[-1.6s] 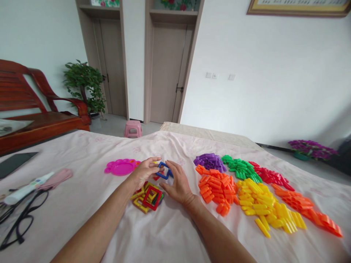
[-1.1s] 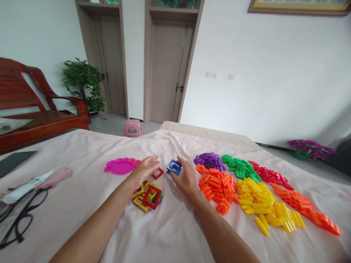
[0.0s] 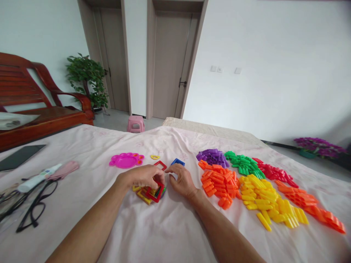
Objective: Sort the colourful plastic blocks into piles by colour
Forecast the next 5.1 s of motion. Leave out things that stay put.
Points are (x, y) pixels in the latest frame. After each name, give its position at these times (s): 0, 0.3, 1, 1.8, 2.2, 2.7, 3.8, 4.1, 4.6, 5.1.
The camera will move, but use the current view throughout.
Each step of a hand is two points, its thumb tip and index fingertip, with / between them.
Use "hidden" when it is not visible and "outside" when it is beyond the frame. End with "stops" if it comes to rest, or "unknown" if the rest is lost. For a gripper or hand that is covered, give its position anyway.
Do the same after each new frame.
yellow square magnetic tile: (145, 196) (145, 196) (145, 196) (144, 195) (148, 199) (148, 199) (157, 167) (162, 170) (159, 162) (164, 163)
red semicircle magnetic tile: hidden hidden hidden hidden hidden hidden (148, 170) (152, 175) (150, 166) hidden
stack of yellow and red square tiles: (137, 188) (137, 188) (133, 181) hidden hidden hidden (134, 186) stops
green triangular magnetic tiles: (163, 192) (163, 192) (159, 194) (159, 189) (164, 191) (165, 190) (169, 174) stops
left hand: (153, 189)/(162, 187) (147, 182)/(154, 181) (147, 176)/(158, 174) (148, 184)/(156, 184) (151, 186)/(159, 181) (149, 185)/(155, 182) (157, 164)/(159, 156) (164, 170)/(165, 162) (161, 156)/(160, 151) (164, 167)/(165, 159)
right hand: (173, 178)/(165, 173) (171, 186)/(162, 186) (163, 197)/(161, 188) (162, 192)/(164, 184) (167, 186)/(168, 179) (173, 188)/(166, 185) (165, 177)/(163, 170) (169, 168)/(169, 168) (167, 171)/(170, 169) (172, 168)/(170, 165)

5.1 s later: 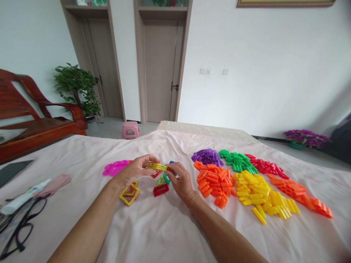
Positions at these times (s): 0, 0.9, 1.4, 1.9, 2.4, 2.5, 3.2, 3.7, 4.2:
yellow square magnetic tile: (157, 167) (153, 163) (159, 167) (173, 157) (179, 156) (179, 157) stops
red semicircle magnetic tile: hidden hidden hidden (143, 165) (134, 176) (134, 176) (137, 176) stops
red rectangular magnetic tiles: (161, 190) (161, 190) (161, 190) (161, 190) (161, 190) (161, 190) (157, 189) (159, 193) (161, 198)
left hand: (158, 172)/(158, 163) (152, 158)/(154, 154) (158, 164)/(161, 157) (148, 165)/(149, 161) (140, 175)/(141, 170) (139, 175)/(141, 170) (150, 169)/(150, 167) (144, 168)/(145, 169) (130, 194)/(136, 182)
right hand: (166, 171)/(164, 169) (165, 172)/(163, 170) (166, 168)/(162, 168) (178, 157)/(177, 156) (183, 154)/(182, 153) (182, 155)/(181, 155) (160, 186)/(159, 180) (159, 194)/(159, 189) (159, 191)/(161, 193)

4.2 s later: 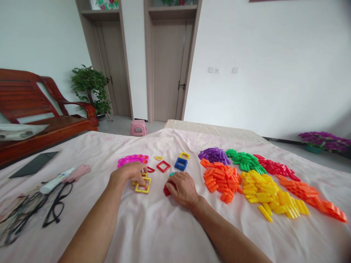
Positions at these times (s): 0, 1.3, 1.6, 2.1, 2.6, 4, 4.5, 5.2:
stack of yellow and red square tiles: (143, 184) (167, 171) (172, 169) (174, 171) (175, 169) (173, 172) (176, 146) (170, 154)
left hand: (142, 185)/(147, 175) (168, 171)/(169, 169) (174, 167)/(175, 162) (178, 167)/(181, 168) (179, 162)/(180, 161) (171, 164)/(177, 170) (151, 148)/(156, 150) (134, 155)/(136, 151)
right hand: (168, 183)/(170, 186) (173, 172)/(169, 167) (181, 165)/(176, 175) (180, 166)/(175, 167) (181, 166)/(176, 167) (173, 180)/(171, 160) (174, 154)/(175, 140) (169, 158)/(170, 148)

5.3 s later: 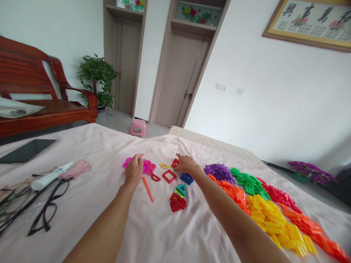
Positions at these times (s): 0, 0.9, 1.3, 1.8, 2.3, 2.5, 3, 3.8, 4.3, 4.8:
red square magnetic tile: (169, 176) (173, 162) (176, 163) stops
left hand: (140, 159)/(143, 155) (142, 159)/(144, 156) (142, 160)/(144, 156) (143, 161)/(145, 158) (144, 164)/(144, 163) (153, 165)/(155, 162) (177, 198)/(175, 201) (180, 206)/(173, 204) (177, 211)/(175, 206) (177, 209)/(173, 205)
right hand: (175, 169)/(177, 156) (173, 168)/(173, 154) (178, 166)/(177, 154) (184, 176)/(179, 174) (180, 209)/(178, 200) (182, 210)/(178, 202) (184, 212)/(180, 203) (180, 218)/(180, 201) (181, 211)/(180, 202) (182, 209)/(182, 199)

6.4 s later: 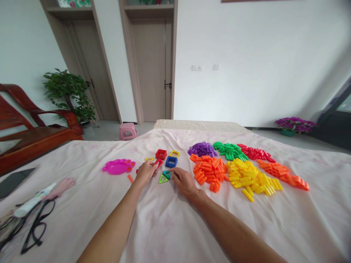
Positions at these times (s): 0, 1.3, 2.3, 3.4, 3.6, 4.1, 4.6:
yellow semicircle magnetic tile: (149, 159) (150, 160) (144, 168) (147, 169) (147, 169) (144, 169) (156, 176)
red semicircle magnetic tile: (141, 173) (141, 173) hidden (143, 166) (143, 165) (140, 169) (153, 176)
right hand: (172, 174)/(167, 172) (170, 179)/(165, 178) (170, 180)/(164, 179) (170, 180)/(164, 179) (170, 180)/(164, 179) (170, 180)/(164, 179) (167, 179)/(165, 171)

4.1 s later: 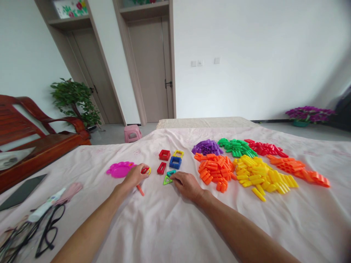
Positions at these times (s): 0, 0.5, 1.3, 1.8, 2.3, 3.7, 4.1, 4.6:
yellow semicircle magnetic tile: (149, 171) (160, 178) (167, 178) (166, 179) (169, 175) (170, 181) hidden hidden
red semicircle magnetic tile: (145, 170) (157, 178) (164, 183) (165, 182) (160, 179) (166, 184) (168, 180) (154, 171)
left hand: (147, 175)/(148, 170) (161, 172)/(164, 177) (165, 175)/(169, 188) (167, 179)/(170, 185) (163, 176)/(164, 177) (168, 183)/(169, 183) (167, 181)/(169, 179) (157, 171)/(158, 171)
right hand: (174, 180)/(168, 180) (171, 180)/(168, 172) (164, 184)/(161, 177) (164, 186)/(164, 180) (169, 176)/(169, 173) (169, 181)/(164, 178) (167, 184)/(163, 177) (175, 175)/(170, 169)

